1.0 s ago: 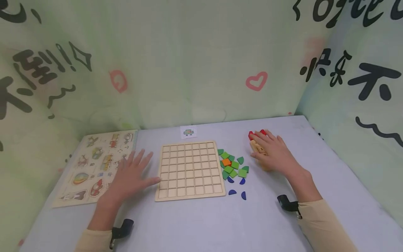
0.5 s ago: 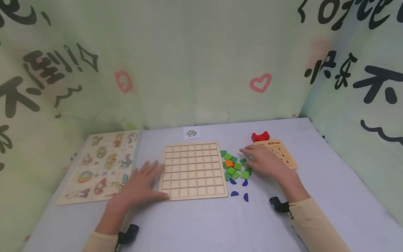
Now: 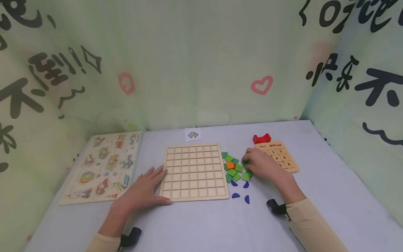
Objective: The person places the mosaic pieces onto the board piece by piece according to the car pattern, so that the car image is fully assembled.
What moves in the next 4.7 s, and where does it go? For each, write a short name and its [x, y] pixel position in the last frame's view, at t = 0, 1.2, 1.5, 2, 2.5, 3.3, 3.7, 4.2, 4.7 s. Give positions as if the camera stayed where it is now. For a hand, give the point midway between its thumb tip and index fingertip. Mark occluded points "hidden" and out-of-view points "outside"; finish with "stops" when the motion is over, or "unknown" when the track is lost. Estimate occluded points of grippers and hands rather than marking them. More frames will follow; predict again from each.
green quarter-circle tile: [245, 164] [212, 155] [199, 157] [185, 160] stops
right hand: [247, 164] [215, 152] [203, 154] [191, 157] [191, 160] [216, 156] [231, 156] [233, 156] [229, 153]

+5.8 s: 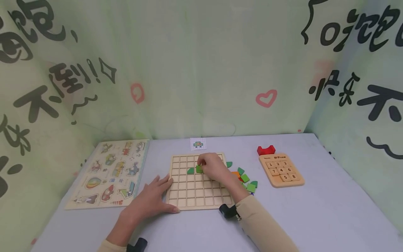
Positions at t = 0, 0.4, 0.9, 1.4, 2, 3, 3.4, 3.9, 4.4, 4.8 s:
green quarter-circle tile: [229, 164] [229, 164] [229, 164] [229, 164] [229, 163] [214, 163] [206, 168] stops
right hand: [205, 166] [205, 167] [212, 167] [229, 161] [232, 163] [219, 160] [211, 164] [211, 167] [218, 166] [231, 164]

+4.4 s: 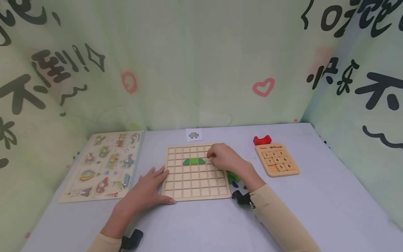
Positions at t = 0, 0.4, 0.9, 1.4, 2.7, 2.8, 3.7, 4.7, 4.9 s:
green quarter-circle tile: [237, 162] [237, 162] [237, 162] [237, 161] [209, 157] [204, 159] [178, 170] stops
right hand: [214, 158] [228, 155] [241, 156] [241, 159] [215, 155] [210, 157] [185, 167] [215, 163] [223, 163]

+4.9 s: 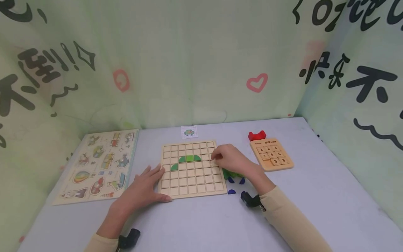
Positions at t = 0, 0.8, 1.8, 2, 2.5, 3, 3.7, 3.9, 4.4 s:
light green square tile: hidden [230, 168] [190, 165] [185, 164] stops
orange square tile: [227, 160] [227, 160] [227, 160] [227, 160] [227, 160] [227, 160] [227, 160] [226, 159] [205, 160]
right hand: [218, 160] [234, 168] [196, 161] [191, 161] [191, 167] [209, 161] [230, 157] [229, 156] [211, 156]

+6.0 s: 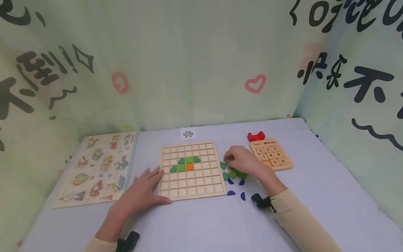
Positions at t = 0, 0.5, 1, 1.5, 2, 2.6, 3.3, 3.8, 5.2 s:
red quarter-circle tile: hidden [230, 164] [226, 157] [209, 160] [197, 162] [197, 166] stops
green quarter-circle tile: [223, 165] [223, 165] [223, 165] hidden hidden hidden [223, 164] [222, 164] [204, 165]
right hand: [230, 162] [233, 164] [228, 157] [216, 159] [203, 159] [204, 164] [225, 163] [227, 163] [211, 165]

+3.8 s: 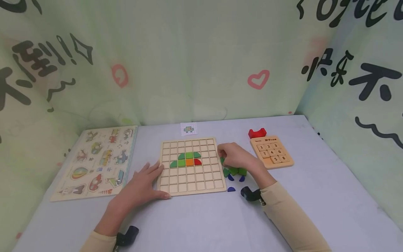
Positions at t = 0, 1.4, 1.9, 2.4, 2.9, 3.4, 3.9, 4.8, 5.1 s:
green quarter-circle tile: [222, 160] [205, 161] stops
green quarter-circle tile: [226, 172] [226, 172] [226, 172] [225, 171] [223, 167] [188, 169] [174, 170] stops
right hand: [227, 160] [211, 161] [225, 163] [230, 172] [226, 165] [193, 166] [180, 168] [179, 173] [180, 172]

